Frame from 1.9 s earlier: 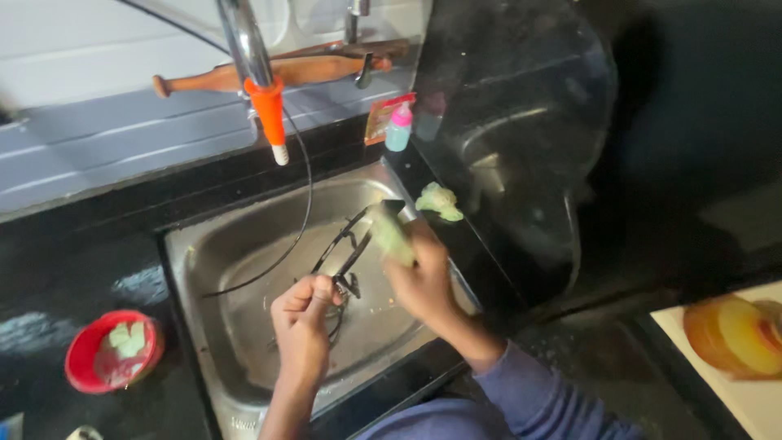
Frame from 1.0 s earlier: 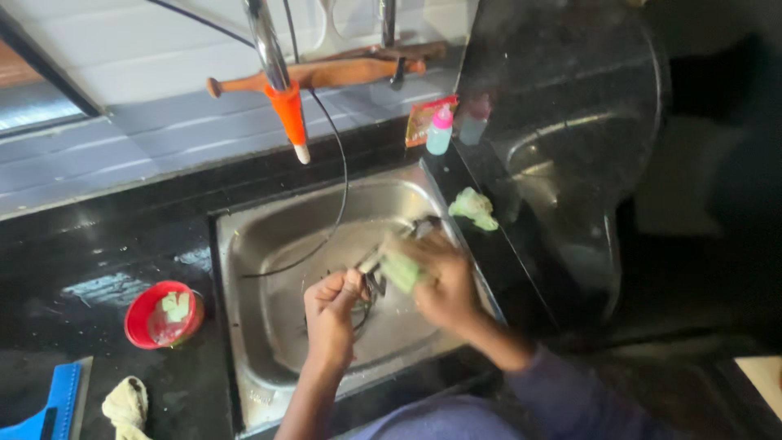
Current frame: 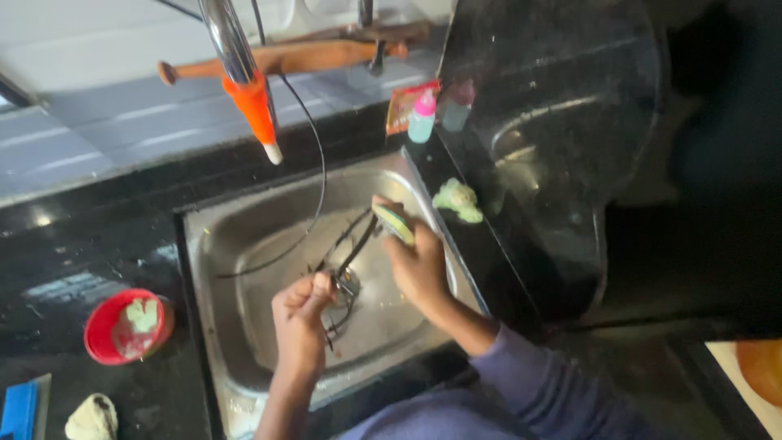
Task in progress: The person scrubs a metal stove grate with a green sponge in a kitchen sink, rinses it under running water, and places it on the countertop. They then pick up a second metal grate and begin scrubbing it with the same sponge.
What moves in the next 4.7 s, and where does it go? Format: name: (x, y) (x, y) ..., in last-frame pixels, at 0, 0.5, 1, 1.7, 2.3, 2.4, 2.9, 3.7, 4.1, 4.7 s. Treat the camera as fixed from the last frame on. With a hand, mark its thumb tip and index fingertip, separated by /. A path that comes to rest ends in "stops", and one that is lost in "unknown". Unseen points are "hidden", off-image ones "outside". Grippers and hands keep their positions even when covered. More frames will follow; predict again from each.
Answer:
black metal stove grate: (351, 248) (367, 249) (363, 242) (373, 254) (364, 249) (358, 250) (363, 248) (355, 253) (353, 247) (351, 257)
green and yellow sponge: (393, 225) (360, 284) (374, 268) (376, 281) (370, 281) (400, 232) (360, 290) (394, 239) (344, 287) (387, 240)
left hand: (323, 277)/(336, 300) (325, 279)/(337, 301) (328, 275)/(339, 301) (336, 278)/(346, 305) (333, 280)/(346, 304) (327, 282)/(336, 308) (328, 284)/(341, 308) (324, 286)/(334, 312) (315, 287)/(328, 307) (324, 291)/(331, 315)
right hand: (393, 253)/(382, 216) (367, 283)/(336, 252) (383, 264)/(365, 234) (388, 283)/(352, 249) (382, 285)/(371, 265) (391, 250)/(398, 249) (371, 306)/(346, 270) (385, 253)/(378, 228) (351, 309)/(322, 271) (385, 251)/(375, 230)

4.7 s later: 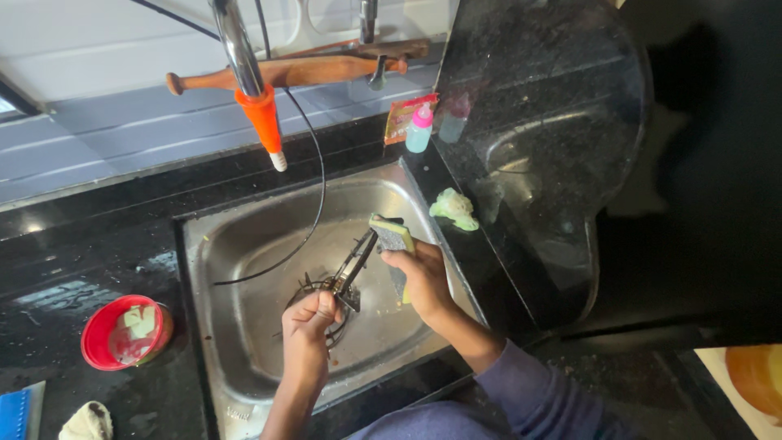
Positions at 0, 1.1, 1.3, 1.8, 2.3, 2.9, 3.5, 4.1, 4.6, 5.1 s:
black metal stove grate: (357, 262) (369, 246) (369, 248) (366, 253) (368, 247) (367, 251) (372, 255) (364, 255) (376, 259) (371, 253)
green and yellow sponge: (393, 244) (374, 265) (366, 283) (402, 238) (380, 259) (362, 292) (354, 294) (355, 294) (380, 313) (404, 316)
left hand: (330, 294)/(337, 319) (337, 282)/(346, 308) (334, 283)/(347, 304) (338, 285)/(346, 310) (331, 285)/(345, 309) (327, 286)/(341, 306) (320, 289)/(338, 308) (321, 290)/(330, 320) (331, 303)/(342, 327) (341, 299)/(347, 321)
right hand: (391, 256)/(381, 235) (392, 281)/(367, 248) (371, 295)/(343, 264) (395, 255)/(388, 225) (392, 270)/(370, 239) (367, 304)/(337, 274) (359, 308)/(334, 273) (365, 306)/(342, 276) (383, 332)/(378, 321) (397, 336)/(383, 300)

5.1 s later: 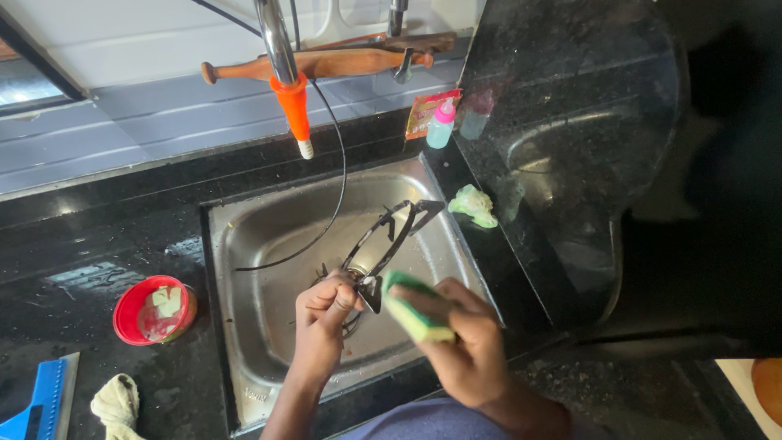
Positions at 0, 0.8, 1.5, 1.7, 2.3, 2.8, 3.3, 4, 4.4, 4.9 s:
black metal stove grate: (385, 244) (385, 251) (395, 248) (387, 244) (387, 244) (382, 247) (392, 247) (377, 238) (394, 259) (409, 267)
green and yellow sponge: (417, 307) (426, 294) (406, 295) (419, 296) (377, 318) (396, 319) (414, 303) (404, 321) (425, 257) (456, 237)
left hand: (354, 288)/(359, 310) (355, 292)/(356, 315) (356, 289)/(358, 308) (352, 292)/(354, 309) (350, 297)/(351, 310) (340, 299)/(343, 319) (354, 295)/(360, 317) (347, 279)/(358, 303) (386, 293)/(394, 298) (383, 327)/(393, 303)
right hand: (410, 327)/(397, 290) (426, 316)/(403, 291) (402, 311)/(380, 276) (417, 311)/(393, 276) (412, 333)/(366, 303) (408, 331)/(385, 292) (410, 329)/(394, 294) (411, 333)/(392, 294) (411, 276)/(408, 243) (442, 237)/(441, 236)

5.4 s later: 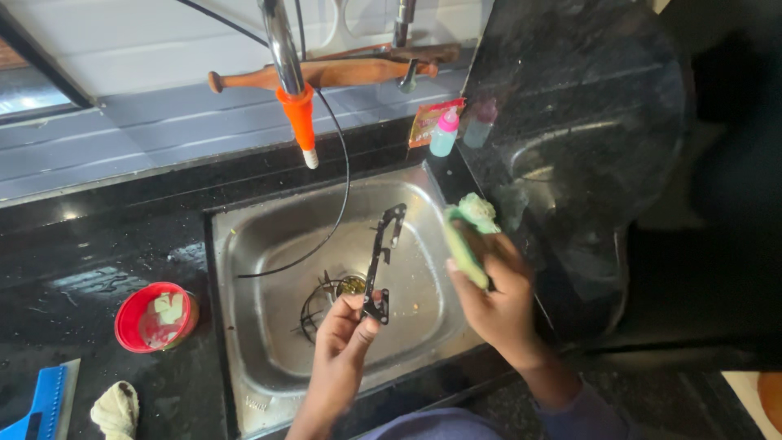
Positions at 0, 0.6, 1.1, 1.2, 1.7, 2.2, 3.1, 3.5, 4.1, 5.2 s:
black metal stove grate: (382, 262) (379, 263) (365, 257) (364, 255) (359, 246) (354, 244) (365, 247) (372, 248) (375, 258) (386, 266)
green and yellow sponge: (464, 248) (438, 239) (436, 217) (410, 237) (398, 263) (392, 269) (397, 265) (420, 229) (436, 222) (434, 237)
left hand: (377, 323)/(378, 304) (382, 322)/(373, 311) (366, 320)/(357, 310) (366, 316)/(360, 307) (358, 302)/(349, 299) (354, 300)/(345, 294) (365, 298)/(357, 291) (370, 307)/(364, 296) (375, 319)/(366, 309) (381, 322)/(374, 314)
right hand: (456, 261)/(459, 232) (443, 259)/(417, 221) (441, 243)/(418, 204) (419, 261)/(388, 225) (413, 273)/(372, 243) (407, 271)/(366, 244) (401, 272)/(377, 240) (427, 248)/(404, 213) (437, 239)/(415, 204) (432, 256)/(421, 231)

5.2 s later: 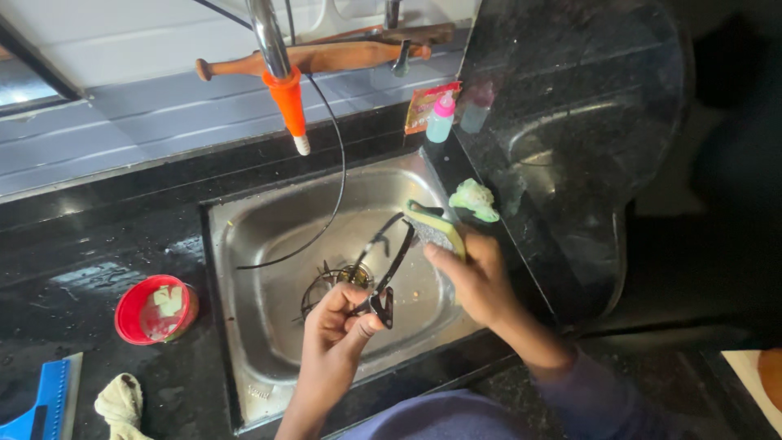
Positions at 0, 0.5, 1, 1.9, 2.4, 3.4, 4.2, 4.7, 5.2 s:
black metal stove grate: (387, 260) (390, 258) (379, 260) (394, 267) (387, 270) (377, 256) (371, 262) (374, 255) (378, 256)
green and yellow sponge: (435, 230) (397, 304) (398, 291) (387, 313) (429, 254) (388, 293) (417, 244) (401, 271) (378, 294)
left hand: (382, 317)/(375, 308) (375, 314)/(371, 303) (372, 316)/(367, 308) (366, 314)/(367, 313) (373, 315)/(374, 311) (364, 306)/(361, 306) (361, 306)/(361, 297) (362, 306)/(363, 301) (355, 298)/(357, 295)
right hand: (433, 249)/(421, 225) (408, 317)/(377, 280) (400, 309)/(388, 278) (387, 328)/(363, 286) (422, 276)/(414, 227) (394, 302)/(368, 263) (408, 258)/(397, 221) (407, 270)/(388, 234) (375, 313)/(356, 272)

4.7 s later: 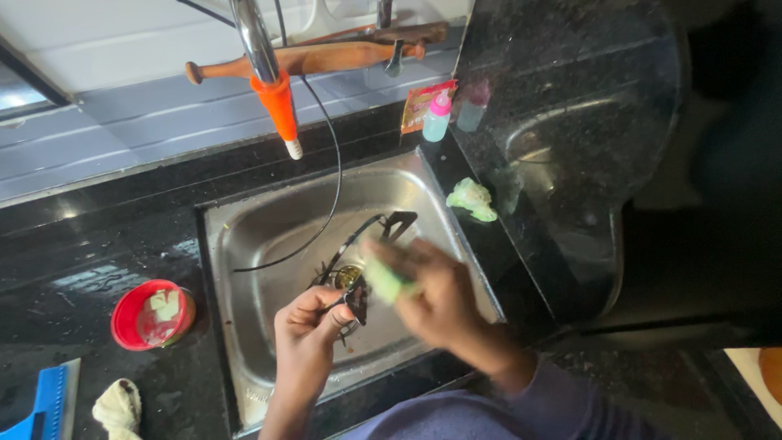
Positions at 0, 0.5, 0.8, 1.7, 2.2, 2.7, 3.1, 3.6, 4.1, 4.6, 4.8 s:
black metal stove grate: (364, 257) (368, 257) (367, 262) (351, 256) (357, 269) (360, 270) (360, 271) (362, 274) (341, 270) (342, 264) (348, 277)
green and yellow sponge: (389, 274) (365, 297) (406, 241) (366, 303) (394, 263) (405, 249) (358, 310) (356, 322) (350, 331) (353, 329) (408, 243)
left hand: (352, 309)/(353, 303) (345, 300)/(347, 297) (343, 306)/(347, 299) (342, 305)/(346, 303) (339, 315)/(341, 302) (347, 316)/(347, 304) (337, 318)/(339, 310) (334, 319)/(336, 307) (329, 322)/(330, 308) (330, 320)/(329, 305) (340, 327)/(337, 308)
right hand: (395, 272)/(374, 236) (364, 317)/(342, 276) (396, 252)/(387, 212) (364, 316)/(342, 278) (384, 277)/(373, 223) (390, 264)/(379, 217) (365, 321)/(327, 289) (360, 347)/(340, 302) (359, 355)/(335, 316) (362, 353)/(327, 303) (398, 268)/(398, 215)

